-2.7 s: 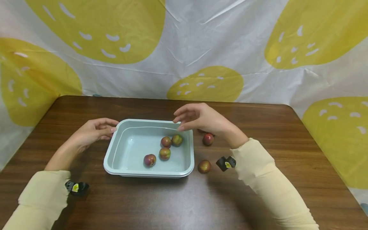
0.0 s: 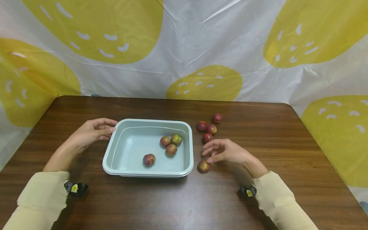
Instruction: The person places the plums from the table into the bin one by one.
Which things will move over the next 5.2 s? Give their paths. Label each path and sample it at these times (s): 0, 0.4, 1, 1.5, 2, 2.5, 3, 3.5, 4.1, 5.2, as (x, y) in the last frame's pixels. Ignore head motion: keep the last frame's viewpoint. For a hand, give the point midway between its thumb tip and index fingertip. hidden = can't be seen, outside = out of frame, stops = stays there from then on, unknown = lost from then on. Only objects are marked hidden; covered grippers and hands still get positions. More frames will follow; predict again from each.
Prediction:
yellow-red plum: (204, 166) (204, 166) (203, 166) (204, 166) (204, 167) (204, 167) (207, 159) (208, 142) (208, 129) hidden
right hand: (207, 153) (207, 157) (206, 158) (207, 159) (206, 159) (206, 160) (208, 153) (211, 139) (210, 125) unknown

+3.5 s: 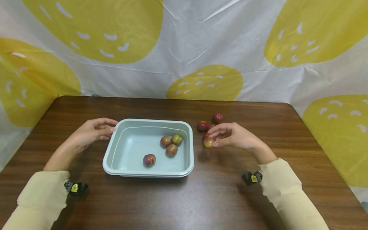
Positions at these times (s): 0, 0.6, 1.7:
yellow-red plum: (209, 142) (208, 129) hidden
right hand: (211, 139) (211, 125) unknown

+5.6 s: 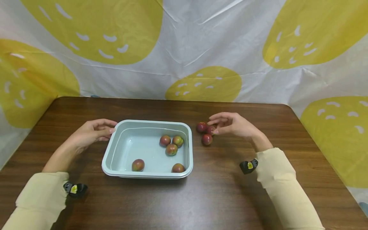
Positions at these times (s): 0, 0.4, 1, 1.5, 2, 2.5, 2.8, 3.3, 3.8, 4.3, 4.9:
red plum: (207, 139) (207, 139) (207, 142) (207, 144) (208, 145) (210, 141) (211, 137) (211, 130) (209, 120) (202, 115) (193, 112)
right hand: (213, 126) (211, 133) (210, 137) (209, 140) (209, 141) (212, 138) (212, 134) (213, 126) (210, 117) (203, 112) (194, 109)

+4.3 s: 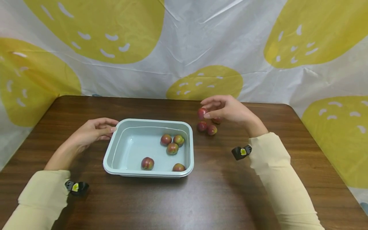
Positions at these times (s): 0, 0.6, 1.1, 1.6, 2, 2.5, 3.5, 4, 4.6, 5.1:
red plum: (203, 114) (194, 111) (183, 114) (168, 123) (137, 138) stops
right hand: (204, 111) (195, 108) (184, 112) (171, 119) (171, 119) (177, 117) (200, 109) (211, 110) (215, 117) (215, 123)

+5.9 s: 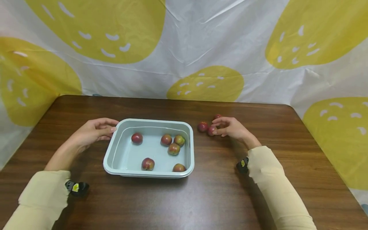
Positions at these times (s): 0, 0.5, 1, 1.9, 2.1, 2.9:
red plum with a yellow patch: (212, 130) (212, 131) (213, 131) (219, 120) (220, 117) hidden
right hand: (214, 127) (214, 127) (215, 127) (220, 118) (221, 115) unknown

